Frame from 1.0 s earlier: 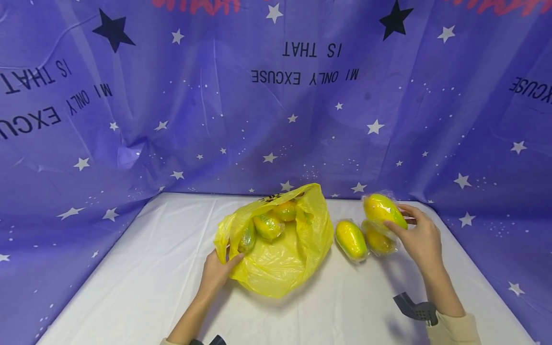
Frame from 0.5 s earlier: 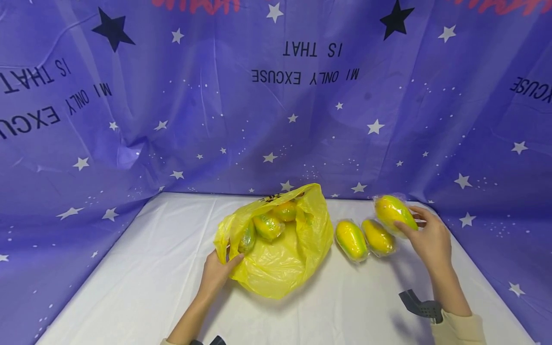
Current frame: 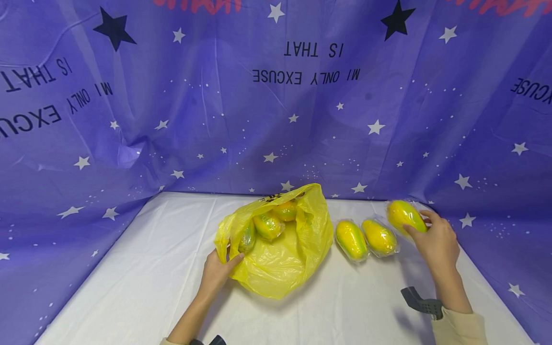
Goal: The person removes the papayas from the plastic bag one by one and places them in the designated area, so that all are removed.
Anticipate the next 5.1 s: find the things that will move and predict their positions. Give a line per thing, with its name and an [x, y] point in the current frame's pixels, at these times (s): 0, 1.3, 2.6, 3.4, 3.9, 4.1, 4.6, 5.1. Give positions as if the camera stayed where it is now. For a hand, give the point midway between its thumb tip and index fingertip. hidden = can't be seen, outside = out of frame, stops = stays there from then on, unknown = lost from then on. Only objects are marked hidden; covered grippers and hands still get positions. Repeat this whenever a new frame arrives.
plastic-wrapped yellow papaya: [406, 219] [405, 232] stops
right hand: [414, 220] [414, 233] [413, 236] [386, 215] [340, 213] [322, 213] [293, 212] [271, 216]

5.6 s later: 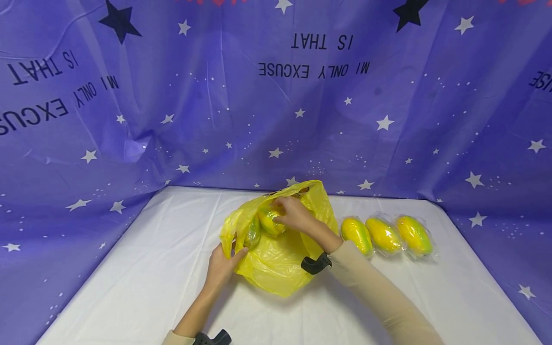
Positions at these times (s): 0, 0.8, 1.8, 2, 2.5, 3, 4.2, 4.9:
plastic-wrapped green-yellow papaya: [273, 222] [270, 220] [272, 221] [273, 223] [274, 226] [278, 226] [299, 239] [316, 243]
right hand: [271, 214] [267, 219] [270, 221] [271, 223] [272, 225] [276, 226] [301, 242] [318, 247]

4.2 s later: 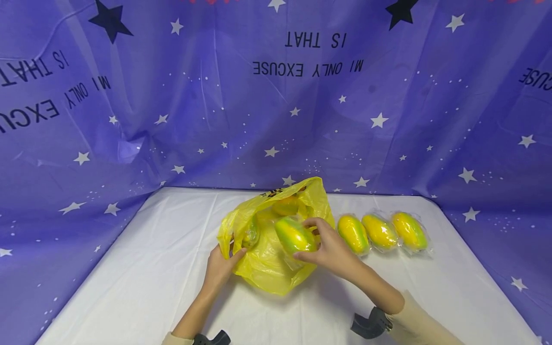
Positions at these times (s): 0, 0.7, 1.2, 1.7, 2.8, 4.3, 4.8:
plastic-wrapped green-yellow papaya: [296, 238] [312, 241] [326, 246] [338, 255] [351, 263] stops
right hand: [298, 240] [315, 245] [331, 250] [346, 259] [358, 270] stops

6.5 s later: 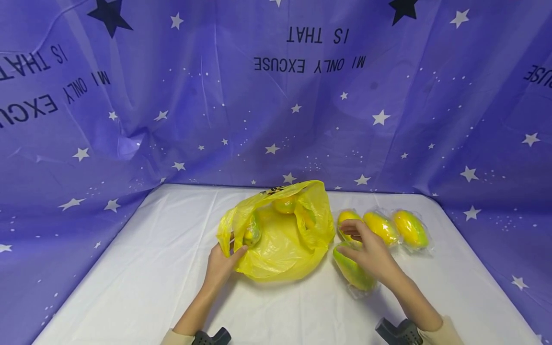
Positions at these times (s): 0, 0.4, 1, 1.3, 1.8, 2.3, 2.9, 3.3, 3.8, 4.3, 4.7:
plastic-wrapped yellow papaya with green side: [252, 230] [252, 230] [252, 230] [252, 230] [252, 230] [252, 230] [253, 230] [255, 229] [263, 230] [269, 228] [274, 229]
right hand: [338, 238] [313, 227] [290, 218] [276, 219] [264, 218] [253, 221] [254, 221] [257, 221] [267, 223] [275, 222] [280, 224]

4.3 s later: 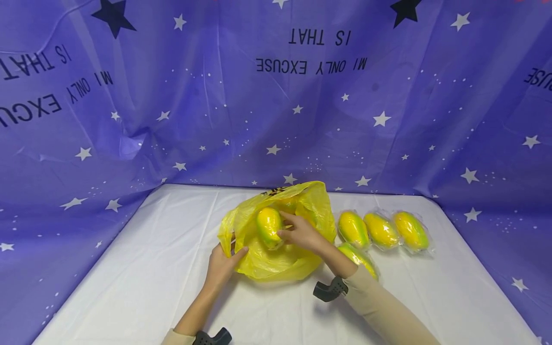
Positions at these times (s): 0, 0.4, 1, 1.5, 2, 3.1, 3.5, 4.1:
plastic-wrapped yellow papaya with green side: [270, 228] [275, 230] [284, 229] [293, 232] [303, 231] [336, 230] [344, 233] [357, 237]
right hand: [276, 223] [281, 225] [294, 224] [301, 225] [313, 225] [347, 227] [357, 229] [371, 232]

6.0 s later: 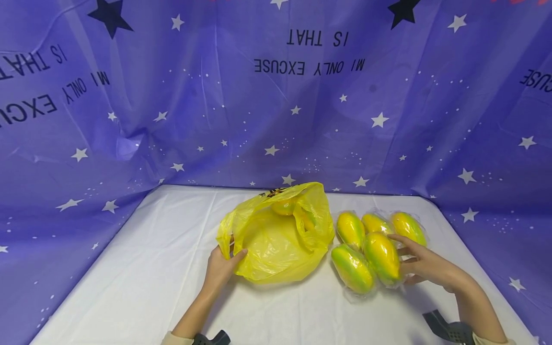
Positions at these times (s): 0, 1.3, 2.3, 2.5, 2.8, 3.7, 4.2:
right hand: [392, 254] [391, 264] [389, 264] [389, 263] [386, 257] [346, 224] [306, 215]

